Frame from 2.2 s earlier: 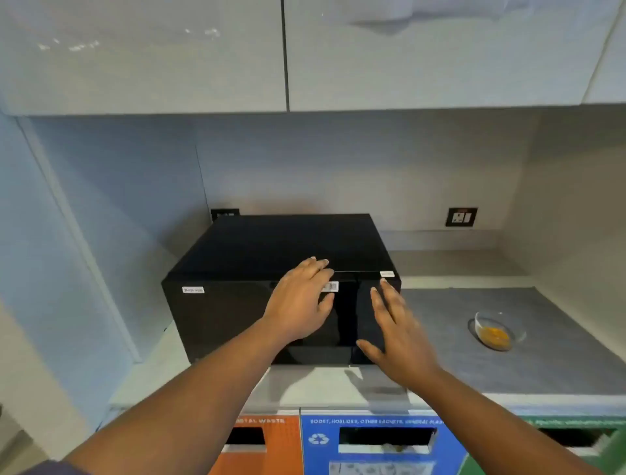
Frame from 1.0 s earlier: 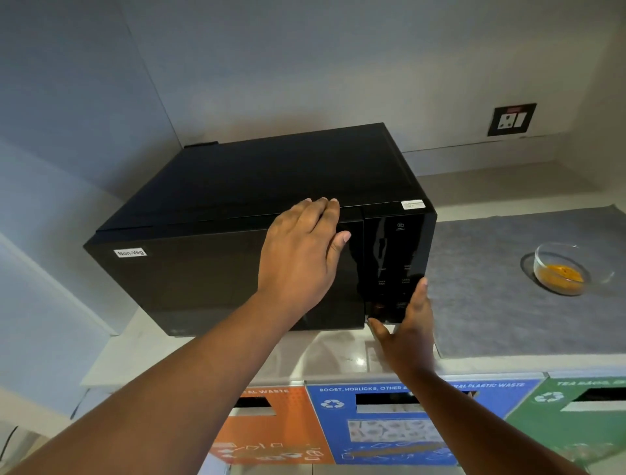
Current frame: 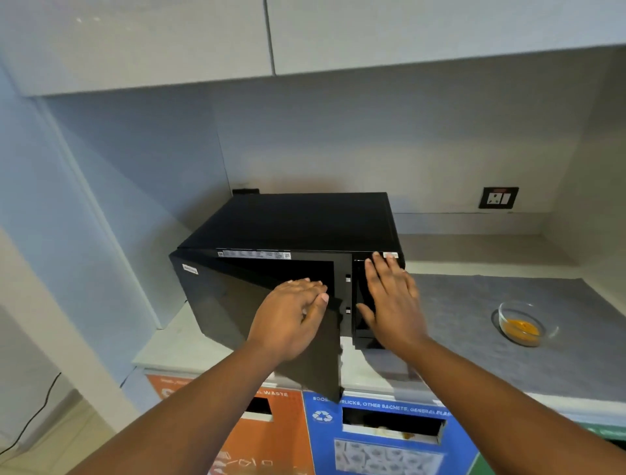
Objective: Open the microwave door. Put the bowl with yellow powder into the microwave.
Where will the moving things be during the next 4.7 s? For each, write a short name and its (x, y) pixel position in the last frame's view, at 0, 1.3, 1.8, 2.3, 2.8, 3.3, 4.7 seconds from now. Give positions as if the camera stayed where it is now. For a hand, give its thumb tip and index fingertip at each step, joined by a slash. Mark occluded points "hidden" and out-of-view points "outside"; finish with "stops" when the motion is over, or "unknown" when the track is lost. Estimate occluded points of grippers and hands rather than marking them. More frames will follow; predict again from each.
black microwave door: (256, 318) (184, 383) (123, 390) (96, 392) (91, 388) (118, 354) (118, 354)
left hand: (324, 296)/(325, 287) (202, 323)/(173, 278) (153, 329)/(145, 281) (134, 325)/(135, 279) (151, 318)/(153, 270) (282, 280)/(288, 237) (500, 306)/(518, 311)
right hand: (358, 303)/(370, 259) (312, 299)/(320, 246) (300, 296)/(314, 243) (308, 297)/(312, 244) (306, 298)/(309, 244) (354, 292)/(363, 244) (564, 322)/(545, 327)

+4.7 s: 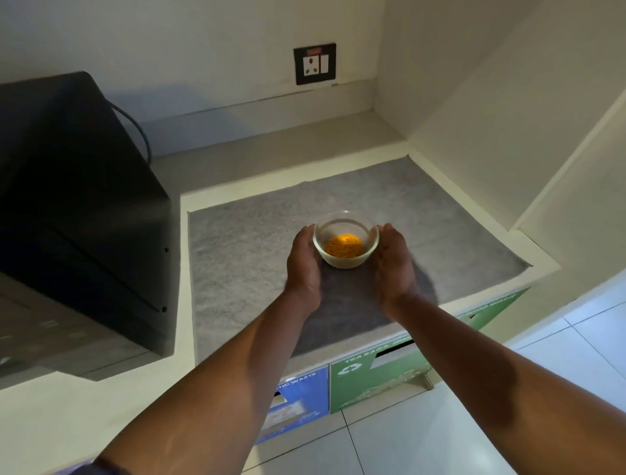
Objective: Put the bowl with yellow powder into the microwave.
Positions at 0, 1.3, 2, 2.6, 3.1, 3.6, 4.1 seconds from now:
glass bowl with yellow powder: (345, 241) outside outside outside outside outside outside
left hand: (313, 230)/(334, 231) outside outside outside outside outside outside
right hand: (381, 231)/(355, 252) outside outside outside outside outside outside

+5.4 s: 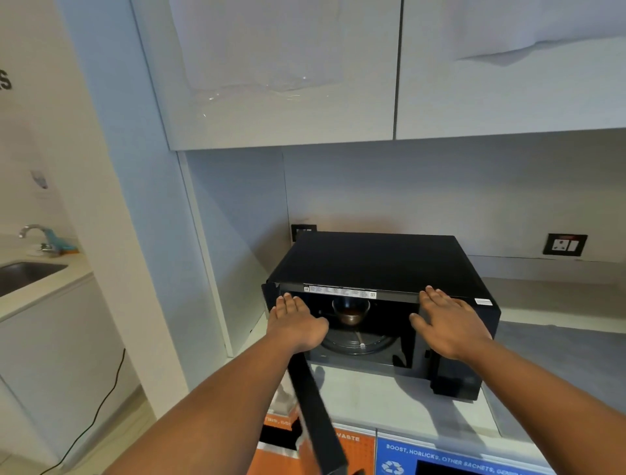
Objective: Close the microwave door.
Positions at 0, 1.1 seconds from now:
black microwave door: (301, 392) (341, 342)
left hand: (321, 316)/(297, 293) (422, 313)/(420, 286)
right hand: (414, 311)/(422, 286) (429, 317)/(429, 285)

